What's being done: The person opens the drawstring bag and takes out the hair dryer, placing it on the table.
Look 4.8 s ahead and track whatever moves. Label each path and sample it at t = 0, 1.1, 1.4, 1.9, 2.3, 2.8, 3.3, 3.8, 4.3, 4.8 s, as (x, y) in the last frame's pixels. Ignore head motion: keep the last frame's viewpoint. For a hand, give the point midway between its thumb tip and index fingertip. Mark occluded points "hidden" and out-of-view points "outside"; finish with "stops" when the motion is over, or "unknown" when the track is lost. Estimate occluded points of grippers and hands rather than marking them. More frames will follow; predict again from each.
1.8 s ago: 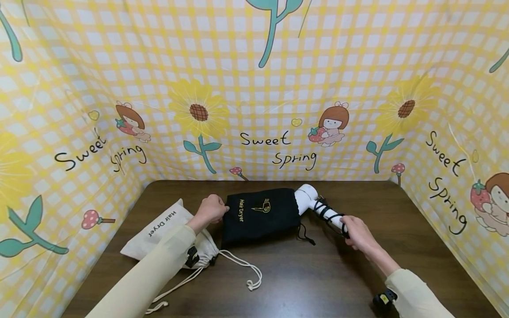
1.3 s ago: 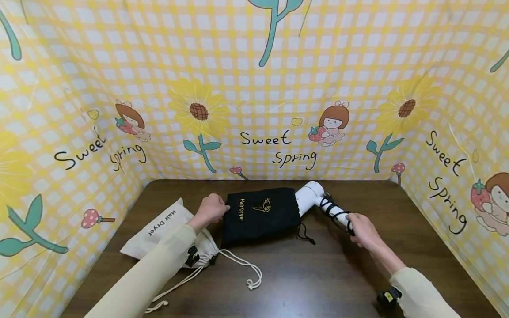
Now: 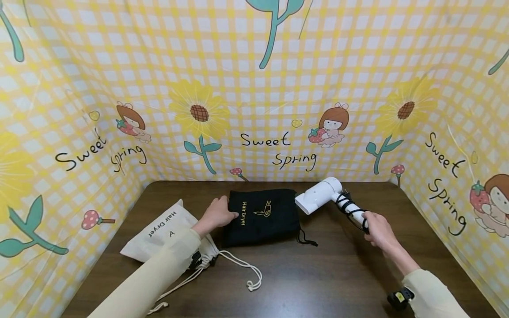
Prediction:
white hair dryer with black cord: (336, 198) (340, 195) (341, 194) (344, 192) (347, 193) (353, 192) (360, 194) (365, 195) (369, 197) (370, 197)
black drawstring bag: (262, 216) (264, 218) (264, 218) (270, 219) (276, 220) (286, 220) (295, 222) (304, 222) (309, 223) (310, 222)
left hand: (225, 208) (253, 225) (253, 226) (258, 227) (263, 229) (271, 230) (278, 230) (287, 230) (290, 230) (292, 229)
right hand: (351, 214) (354, 212) (353, 212) (354, 211) (356, 211) (359, 211) (365, 212) (369, 213) stops

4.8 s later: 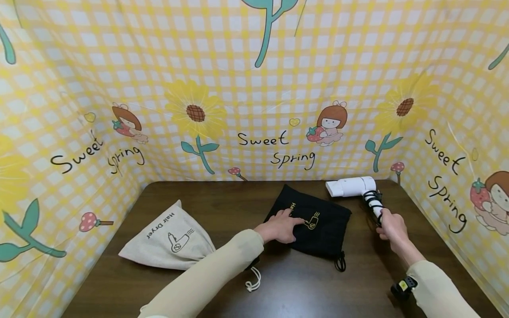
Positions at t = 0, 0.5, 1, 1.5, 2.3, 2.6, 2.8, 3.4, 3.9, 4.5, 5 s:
black drawstring bag: (309, 222) (315, 223) (318, 223) (320, 225) (323, 227) stops
left hand: (291, 229) (297, 229) (299, 229) (299, 230) (301, 230) (303, 231) (303, 231) (304, 232) (305, 229) (291, 227) (263, 233)
right hand: (371, 213) (369, 217) (369, 219) (370, 219) (371, 220) (370, 222) (371, 222) (371, 221) (378, 215) (360, 208) (334, 214)

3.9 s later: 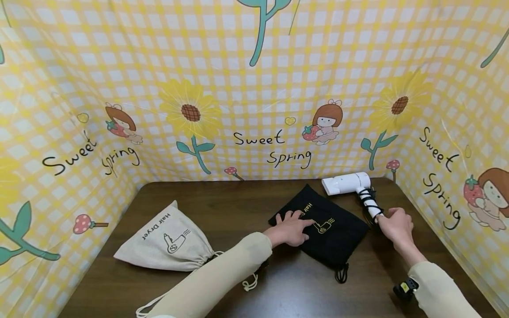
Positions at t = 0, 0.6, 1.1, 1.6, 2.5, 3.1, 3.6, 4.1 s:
left hand: (302, 228) (288, 226) (260, 233) (232, 243) (195, 263) (188, 267) stops
right hand: (374, 213) (356, 207) (331, 212) (317, 221) (315, 226) stops

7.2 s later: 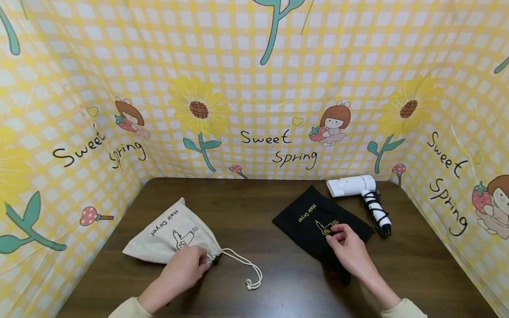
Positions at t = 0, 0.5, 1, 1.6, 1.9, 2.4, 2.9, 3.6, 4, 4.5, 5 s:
beige drawstring bag: (173, 236) (177, 236) (184, 235) (189, 234) (191, 233) (194, 232) (194, 233) (195, 231) (199, 230) stops
left hand: (198, 265) (201, 265) (206, 265) (209, 266) (210, 266) (211, 266) (213, 269) (214, 261) (215, 261) (217, 262) (220, 258)

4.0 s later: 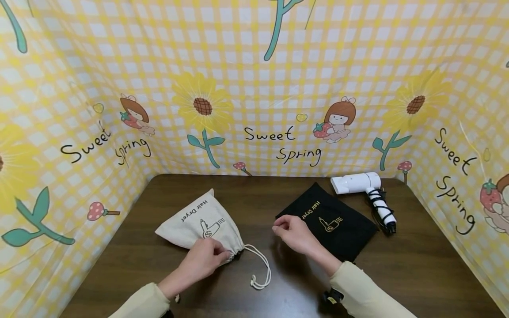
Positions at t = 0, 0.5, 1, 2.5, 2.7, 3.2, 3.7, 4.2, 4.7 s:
right hand: (265, 226) (246, 234) (238, 240) (237, 240) (237, 241) (240, 240) (241, 239) stops

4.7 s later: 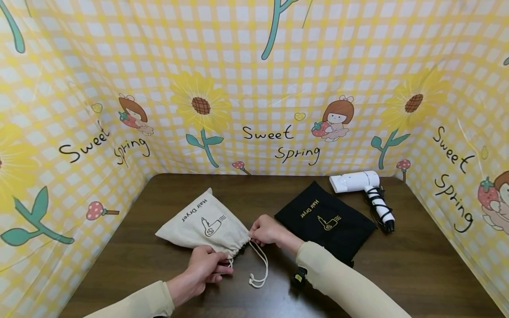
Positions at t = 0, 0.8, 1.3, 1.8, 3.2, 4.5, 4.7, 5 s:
right hand: (242, 236) (243, 234) (243, 233) (243, 232) (244, 233) (247, 229) stops

